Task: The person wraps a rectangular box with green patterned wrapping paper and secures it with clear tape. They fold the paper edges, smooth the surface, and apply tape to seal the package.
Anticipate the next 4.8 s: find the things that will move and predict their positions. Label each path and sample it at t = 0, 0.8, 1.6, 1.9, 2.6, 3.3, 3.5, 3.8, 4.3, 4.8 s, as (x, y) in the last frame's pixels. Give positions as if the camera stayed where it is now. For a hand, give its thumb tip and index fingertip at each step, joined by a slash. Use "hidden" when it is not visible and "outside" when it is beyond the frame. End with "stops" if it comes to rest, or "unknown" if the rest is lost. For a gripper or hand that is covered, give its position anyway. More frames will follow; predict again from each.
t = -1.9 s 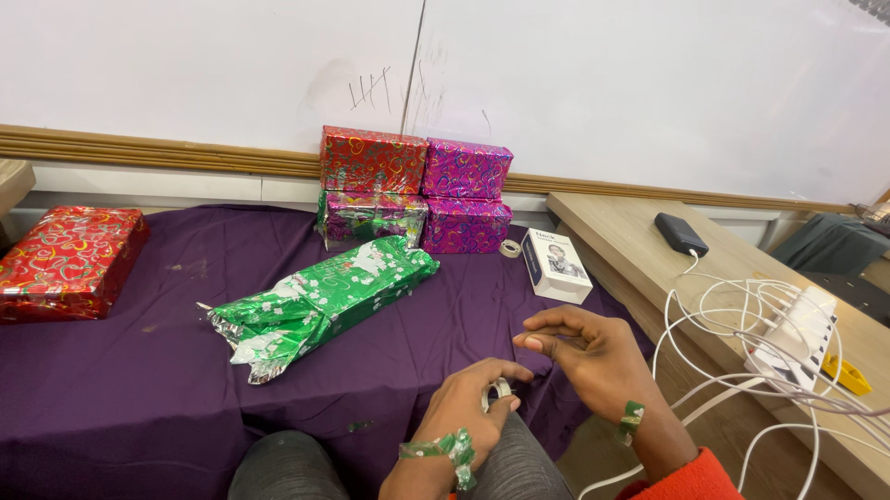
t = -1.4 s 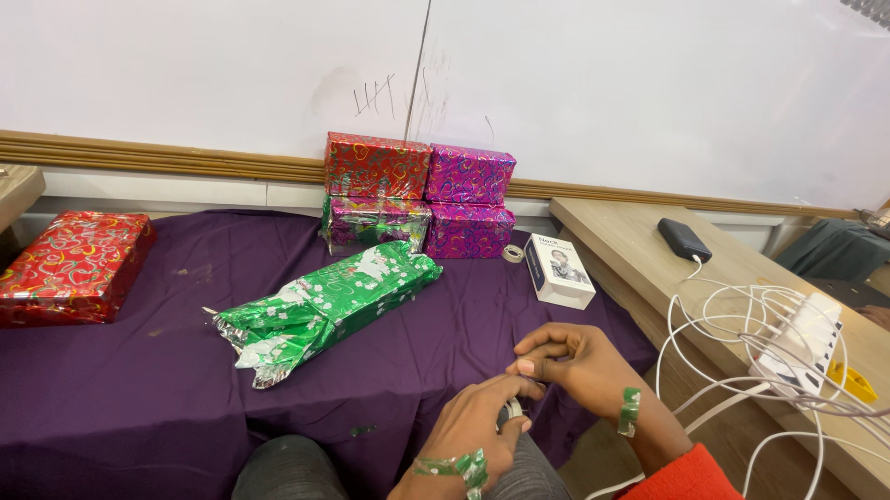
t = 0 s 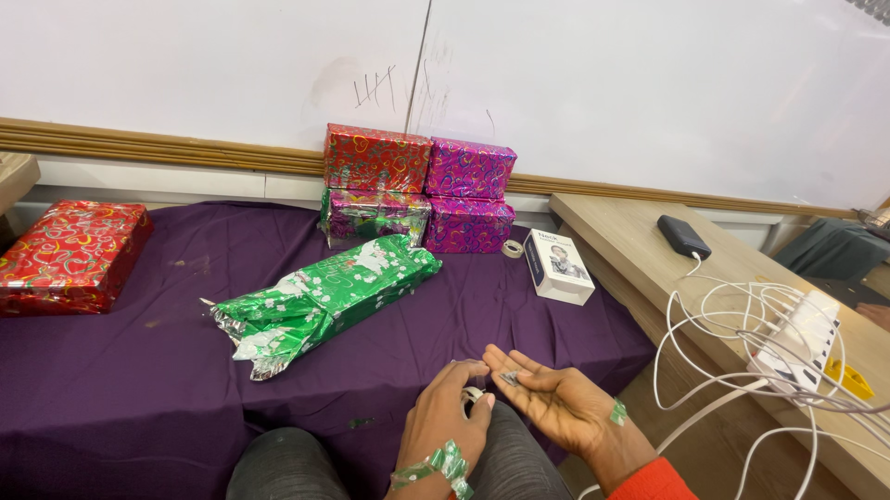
clear tape roll with white core: (471, 399) (466, 378) (451, 345) (470, 323) (471, 338) (493, 384) (494, 386) (498, 387) (503, 399) (477, 392)
small razor blade: (510, 378) (492, 350) (481, 332) (494, 291) (523, 287) (492, 351) (498, 346) (505, 340) (515, 332) (522, 326)
strip of clear tape: hidden hidden hidden hidden hidden hidden hidden hidden (507, 350) (474, 325)
left hand: (489, 398)/(479, 366) (486, 365)/(478, 349) (472, 330)/(463, 315) (497, 305)/(481, 290) (488, 335)/(480, 298) (522, 395)/(498, 337) (522, 398)/(502, 342) (525, 401)/(507, 347) (536, 411)/(519, 343) (500, 409)/(474, 323)
right hand: (525, 371)/(506, 349) (511, 339)/(493, 310) (505, 330)/(496, 323) (521, 307)/(511, 300) (541, 299)/(525, 284) (514, 366)/(499, 344) (515, 371)/(502, 350) (520, 373)/(505, 355) (531, 386)/(514, 368) (530, 334)/(525, 320)

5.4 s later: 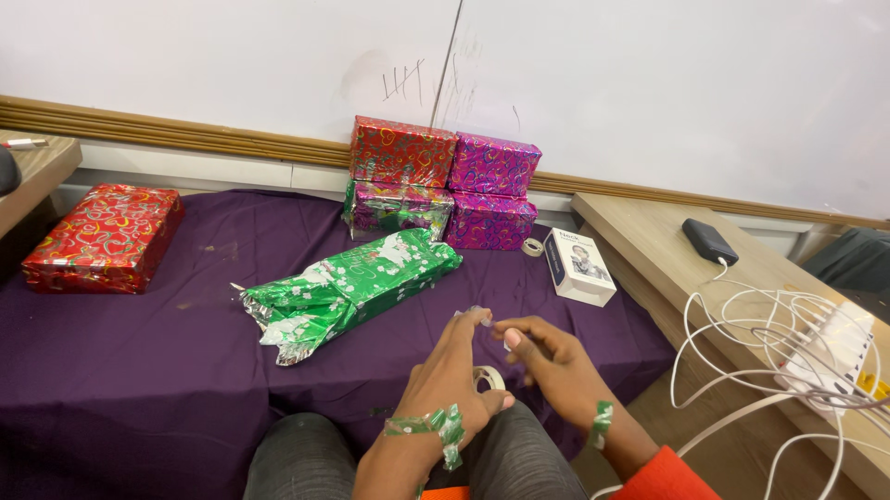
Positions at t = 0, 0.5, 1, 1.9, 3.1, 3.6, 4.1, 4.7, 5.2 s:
clear tape roll with white core: (488, 382) (495, 398) (493, 407) (497, 397) (500, 404) (516, 370) (541, 222) (529, 169) (509, 267)
small razor blade: (523, 337) (509, 348) stops
strip of clear tape: (477, 314) (483, 332) (483, 341) (485, 330) (486, 336) (506, 307) (521, 181) (499, 211) (481, 234)
left hand: (510, 402)/(480, 308) (516, 417)/(496, 326) (511, 430)/(494, 338) (513, 422)/(490, 329) (505, 419)/(492, 334) (525, 383)/(513, 299) (554, 248)/(518, 177) (539, 196)/(509, 126) (531, 284)/(487, 228)
right hand: (512, 340)/(499, 332) (502, 392)/(490, 387) (502, 412)/(499, 403) (510, 401)/(511, 408) (510, 410)/(503, 409) (525, 382)/(528, 383) (572, 237)/(567, 208) (558, 186)/(557, 158) (546, 266)/(540, 265)

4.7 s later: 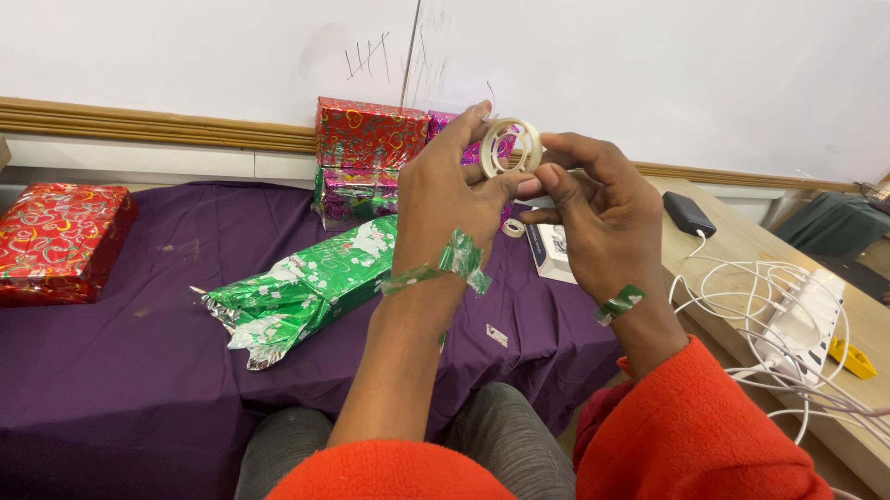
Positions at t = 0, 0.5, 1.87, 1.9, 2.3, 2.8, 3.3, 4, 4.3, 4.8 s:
clear tape roll with white core: (510, 150) (491, 259) (452, 341) (451, 341) (452, 336) (448, 333) (448, 315) (461, 307) (512, 296) (502, 316)
strip of clear tape: (479, 197) (461, 224) hidden hidden hidden hidden hidden hidden (436, 274) (433, 249)
left hand: (523, 179)/(487, 102) (515, 276)/(467, 217) (470, 361)/(429, 310) (470, 361)/(430, 309) (473, 354)/(423, 303) (470, 351)/(424, 297) (466, 334)/(429, 273) (480, 325)/(443, 280) (468, 303)/(434, 266) (438, 286)/(431, 238)
right hand: (543, 169)/(541, 138) (532, 255)/(525, 254) (483, 348)/(488, 345) (485, 344)/(488, 344) (472, 356)/(468, 319) (479, 339)/(479, 343) (485, 327)/(474, 338) (495, 319)/(478, 325) (521, 302)/(518, 307) (485, 291)/(484, 282)

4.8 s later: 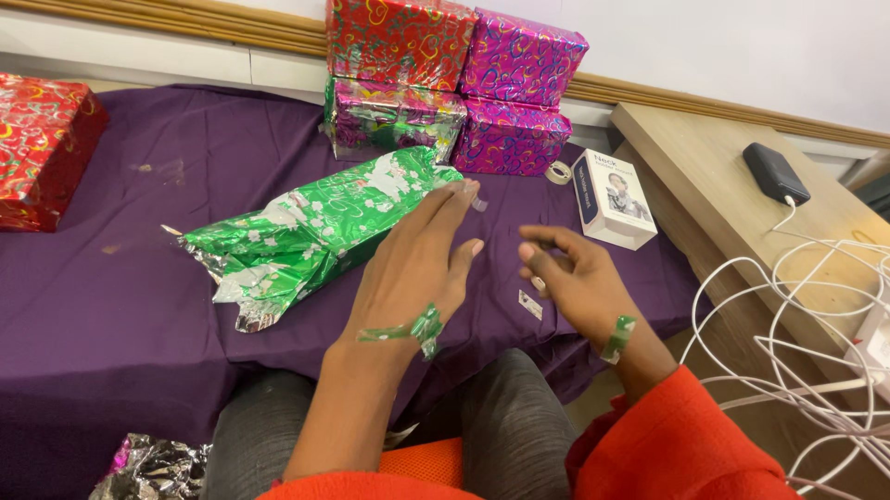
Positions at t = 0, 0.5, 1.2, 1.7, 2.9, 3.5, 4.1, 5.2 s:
box in green patterned wrapping paper: (328, 226) (328, 226) (328, 226) (328, 226) (392, 246) (457, 281) (446, 296) (451, 307)
strip of clear tape: (473, 199) (470, 214) (464, 274) hidden hidden hidden hidden hidden
left hand: (475, 246)/(471, 184) (477, 280)/(483, 216) (460, 340)/(472, 268) (388, 257)/(363, 184) (361, 148)/(319, 140) (462, 211)/(394, 130) (454, 241)/(408, 174) (447, 229)/(419, 184)
right hand: (525, 251)/(523, 237) (502, 236)/(485, 238) (498, 283)/(496, 296) (474, 258)/(461, 260) (461, 274)/(481, 210) (498, 254)/(509, 176) (488, 245)/(474, 199) (479, 239)/(486, 201)

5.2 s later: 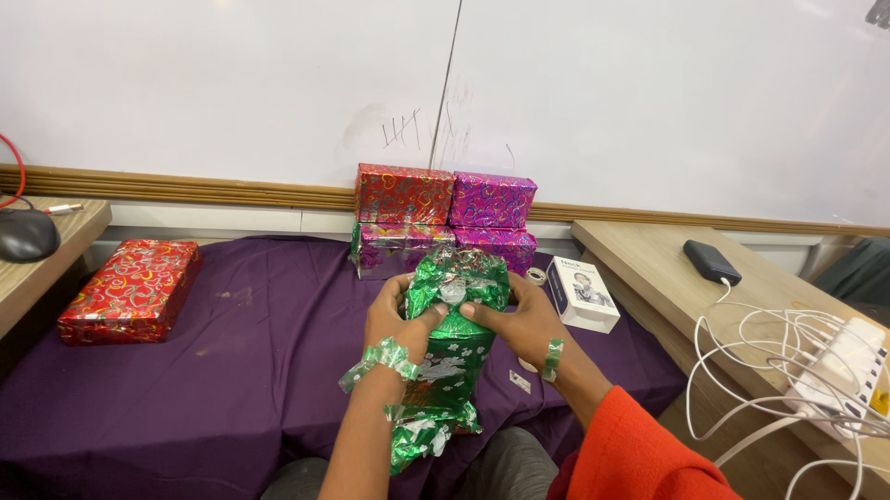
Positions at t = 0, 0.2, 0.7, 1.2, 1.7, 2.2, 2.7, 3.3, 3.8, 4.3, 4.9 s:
box in green patterned wrapping paper: (446, 354) (447, 354) (449, 354) (452, 354) (456, 358) (465, 361) (462, 363) (459, 363) (459, 372) (469, 370) (474, 366)
left hand: (443, 307)/(422, 279) (444, 307)/(424, 281) (446, 309)/(429, 283) (449, 309)/(434, 285) (452, 316)/(440, 295) (460, 322)/(450, 301) (455, 325)/(444, 300) (451, 319)/(434, 291) (457, 318)/(438, 293) (456, 320)/(437, 304) (460, 324)/(440, 313)
right hand: (466, 310)/(470, 286) (469, 307)/(475, 291) (492, 311)/(476, 302) (495, 313)/(482, 304) (502, 332)/(490, 324) (511, 336)/(491, 327) (501, 333)/(494, 342) (476, 337)/(477, 310) (478, 324)/(476, 314) (494, 336)/(501, 312) (495, 330)/(509, 331)

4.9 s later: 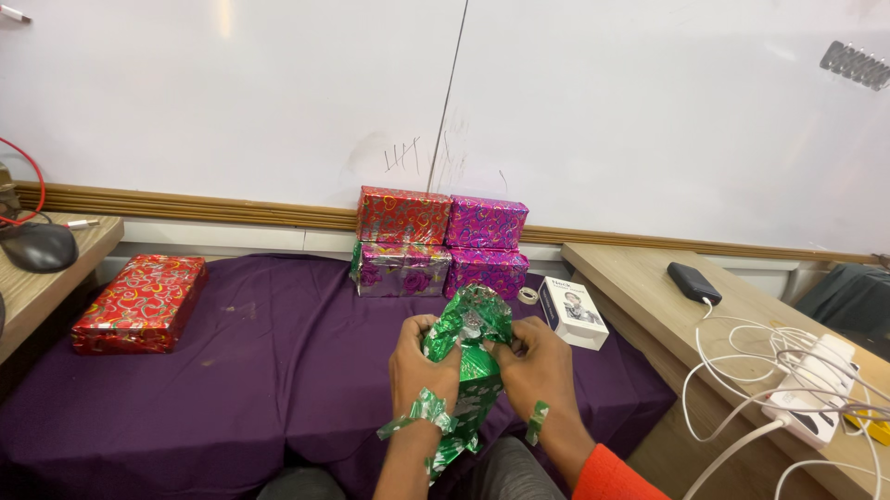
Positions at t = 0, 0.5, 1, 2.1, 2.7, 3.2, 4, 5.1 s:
box in green patterned wrapping paper: (470, 375) (471, 374) (469, 380) (456, 365) (460, 370) (463, 369) (451, 369) (460, 368)
left hand: (457, 338)/(438, 328) (457, 341)/(436, 329) (453, 335)/(435, 331) (454, 320)/(437, 311) (447, 327)/(430, 308) (456, 324)/(435, 312) (441, 324)/(422, 301) (435, 323)/(412, 282)
right hand: (490, 345)/(504, 347) (474, 349)/(523, 304) (488, 356)/(493, 331) (472, 330)/(477, 300) (492, 335)/(475, 312) (487, 326)/(479, 315) (479, 325)/(469, 324) (476, 326)/(473, 325)

